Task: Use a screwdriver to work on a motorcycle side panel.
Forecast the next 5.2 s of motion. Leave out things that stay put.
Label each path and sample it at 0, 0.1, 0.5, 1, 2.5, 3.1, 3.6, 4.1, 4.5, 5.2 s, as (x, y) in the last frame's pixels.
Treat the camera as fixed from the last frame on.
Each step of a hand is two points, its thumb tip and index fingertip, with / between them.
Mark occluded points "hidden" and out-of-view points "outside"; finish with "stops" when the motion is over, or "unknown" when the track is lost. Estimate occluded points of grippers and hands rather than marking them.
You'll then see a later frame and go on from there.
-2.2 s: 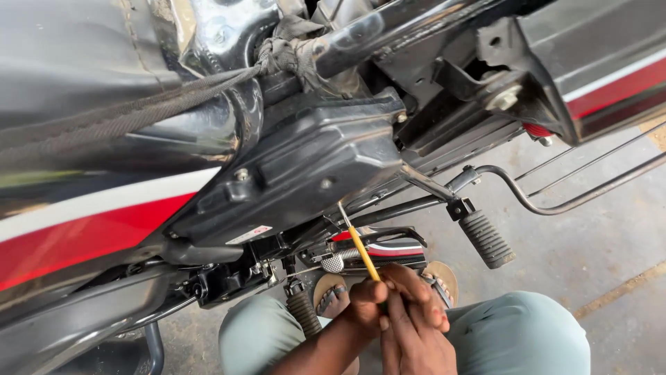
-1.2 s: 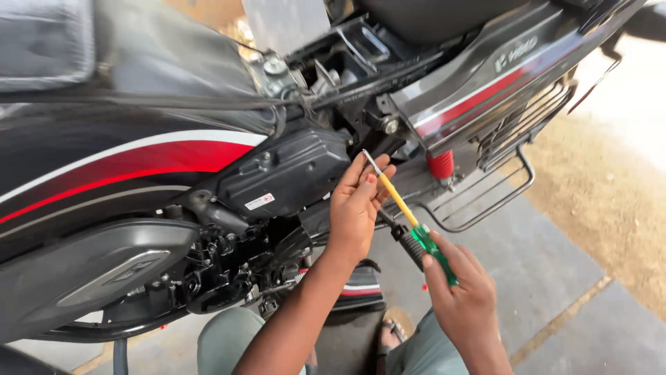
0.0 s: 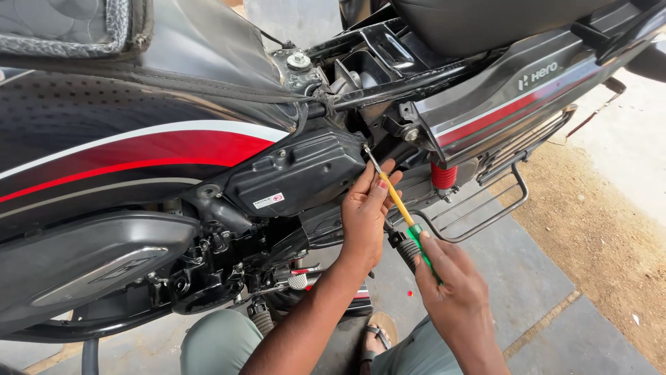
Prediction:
screwdriver with yellow shaft and green handle: (404, 211) (407, 210) (395, 207) (401, 214) (407, 209) (404, 207) (401, 206) (371, 244) (352, 232) (347, 232)
left hand: (384, 181)/(381, 156) (382, 182)/(381, 160) (405, 214)/(466, 207) (411, 201)/(448, 206) (402, 206)/(421, 207) (430, 218)/(454, 204) (425, 210)/(435, 198) (321, 192)/(315, 162) (312, 191)/(304, 161) (312, 200)/(308, 169)
right hand: (420, 260)/(425, 234) (419, 261)/(423, 234) (412, 256)/(415, 230) (429, 262)/(432, 231) (427, 241)/(427, 230) (420, 245)/(428, 252) (423, 242)/(420, 237) (401, 299)/(411, 269) (383, 290)/(390, 259) (372, 295)/(372, 261)

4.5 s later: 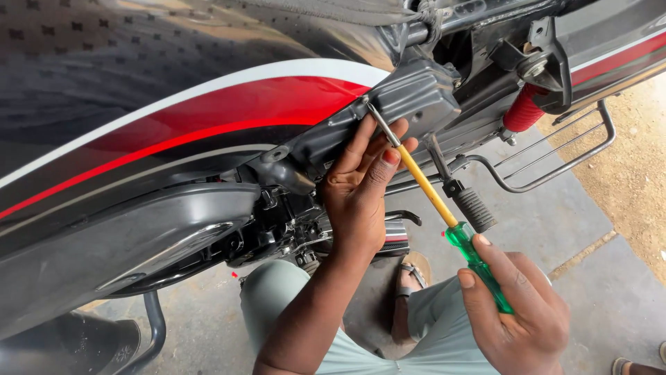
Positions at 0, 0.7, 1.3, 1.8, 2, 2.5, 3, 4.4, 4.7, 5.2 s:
screwdriver with yellow shaft and green handle: (438, 205) (435, 206) (413, 215) (404, 216) (409, 220) (335, 264) (341, 258) (327, 254) (324, 253) (334, 248)
left hand: (393, 153)/(379, 112) (395, 166)/(382, 122) (412, 231)/(517, 194) (444, 220)/(459, 177) (366, 199)/(368, 151) (281, 203)/(273, 169) (288, 197)/(283, 164) (297, 229)/(341, 230) (305, 286)/(351, 263) (363, 252)/(388, 245)
right hand: (466, 271)/(482, 239) (458, 278)/(466, 243) (438, 342)/(456, 334) (420, 343)/(440, 329) (413, 295)/(439, 247) (365, 329)/(366, 274) (369, 322)/(377, 267) (355, 325)/(355, 271) (375, 328)/(370, 284) (380, 320)/(384, 292)

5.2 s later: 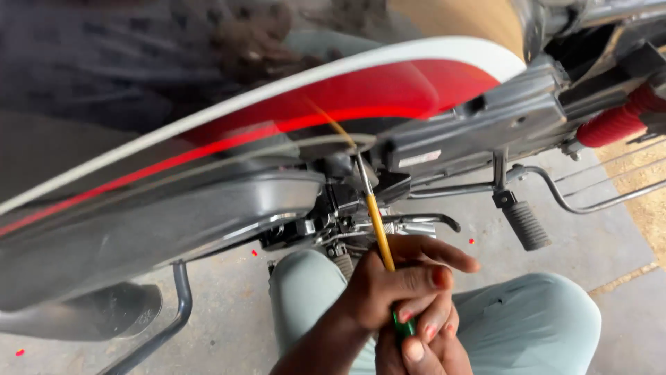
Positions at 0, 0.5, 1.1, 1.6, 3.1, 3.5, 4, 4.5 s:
screwdriver with yellow shaft and green handle: (384, 249) (463, 281) (462, 238) (452, 231) (435, 221) (559, 246) (580, 220) (598, 211)
left hand: (435, 264)/(462, 259) (430, 205)/(444, 188) (440, 195)/(430, 159) (438, 192)/(430, 157) (471, 234)/(487, 225) (508, 200)/(494, 163) (552, 153)/(560, 128) (575, 185)/(604, 167)
right hand: (421, 332)/(423, 301) (500, 346)/(508, 311) (481, 297)/(480, 273) (468, 288)/(470, 263) (454, 274)/(443, 267) (557, 305)/(570, 271) (593, 290)/(613, 250) (602, 288)/(629, 252)

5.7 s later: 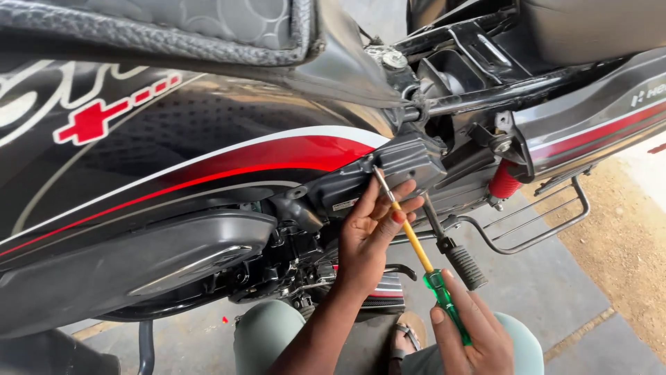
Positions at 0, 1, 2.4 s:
right hand: (436, 313)/(447, 276) (424, 307)/(439, 264) (408, 310)/(424, 271)

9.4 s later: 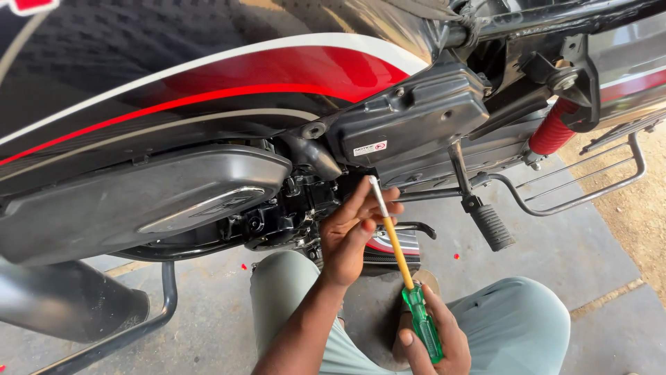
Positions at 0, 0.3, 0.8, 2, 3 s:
screwdriver with yellow shaft and green handle: (403, 267) (363, 242) (353, 227) (343, 226) (366, 209)
left hand: (371, 222)/(367, 177) (349, 225)/(328, 161) (339, 209)/(325, 153) (315, 266)/(403, 263) (377, 229)/(386, 177)
right hand: (403, 331)/(430, 287) (374, 310)/(392, 261) (360, 294)/(381, 244) (356, 368)/(338, 353) (378, 278)/(389, 263)

